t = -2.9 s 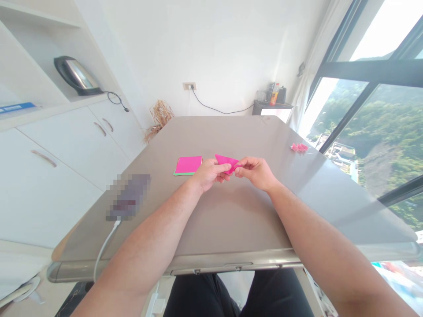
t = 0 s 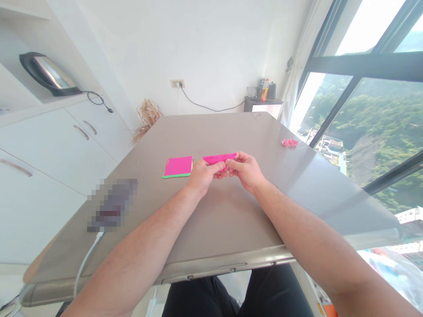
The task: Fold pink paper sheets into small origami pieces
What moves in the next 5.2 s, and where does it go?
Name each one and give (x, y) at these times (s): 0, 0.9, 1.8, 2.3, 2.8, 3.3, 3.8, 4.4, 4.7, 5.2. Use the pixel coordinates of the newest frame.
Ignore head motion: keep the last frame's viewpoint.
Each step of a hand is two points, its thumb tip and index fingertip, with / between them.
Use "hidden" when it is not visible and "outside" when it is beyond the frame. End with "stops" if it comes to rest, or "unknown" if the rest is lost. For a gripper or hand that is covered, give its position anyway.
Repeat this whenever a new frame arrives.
folded pink origami paper: (220, 159) (220, 159) (218, 160) (220, 167) (225, 158) (225, 158) (224, 157) (226, 155) stops
left hand: (228, 163)/(228, 164) (227, 163)/(228, 164) (223, 163)/(226, 164) (226, 175)/(227, 177) (224, 166)/(220, 168) (220, 159)/(217, 166) (216, 158)/(216, 160) (222, 161)/(221, 165) (223, 164)/(223, 168) (226, 168)/(223, 173)
right hand: (225, 161)/(232, 164) (225, 162)/(231, 164) (229, 156)/(230, 163) (227, 172)/(230, 174) (227, 166)/(231, 170) (225, 162)/(230, 168) (225, 163)/(229, 169) (227, 162)/(232, 168) stops

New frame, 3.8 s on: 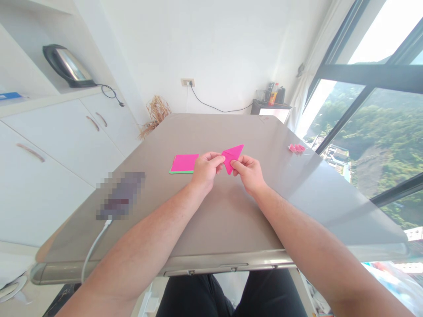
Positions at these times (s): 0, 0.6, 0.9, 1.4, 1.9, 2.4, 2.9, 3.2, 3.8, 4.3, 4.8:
folded pink origami paper: (232, 157) (234, 155) (235, 156) (236, 157) (236, 157) (232, 159) (232, 159) (232, 161) (227, 166) (231, 161) (228, 158)
left hand: (224, 157)/(223, 159) (229, 161)/(228, 165) (231, 164)/(229, 168) (232, 168)/(230, 173) (231, 173)/(229, 177) (229, 164)/(226, 168) (228, 164)/(226, 167) (229, 169)/(225, 171) (227, 175)/(226, 177) (228, 167)/(228, 171) (226, 164)/(226, 168)
right hand: (232, 163)/(236, 169) (234, 162)/(239, 169) (235, 162)/(240, 168) (236, 163)/(240, 168) (237, 164)/(242, 168) (234, 166)/(239, 170) (235, 166)/(238, 170) (236, 169)/(240, 172) (232, 174)/(237, 176) (232, 172)/(237, 176) (229, 169)/(234, 173)

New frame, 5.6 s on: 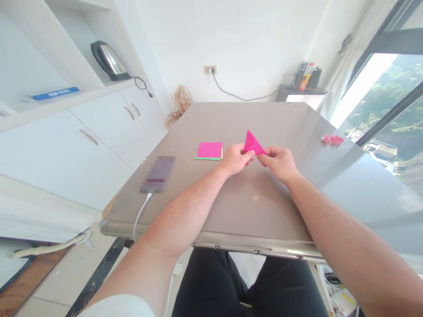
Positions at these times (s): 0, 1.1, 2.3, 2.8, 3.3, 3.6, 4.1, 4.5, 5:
folded pink origami paper: (253, 144) (255, 150) (257, 154) stops
left hand: (254, 152)/(254, 154) (257, 152)/(256, 150) (262, 154)/(259, 155) (258, 154)/(260, 163) (258, 153)/(260, 160) (257, 153)/(259, 159) (253, 149)/(258, 154) stops
right hand: (258, 157)/(262, 161) (258, 154)/(256, 145) (260, 155)/(258, 154) (260, 155)/(259, 156) (261, 153)/(255, 154) (261, 151)/(253, 155) (266, 154)/(257, 151) stops

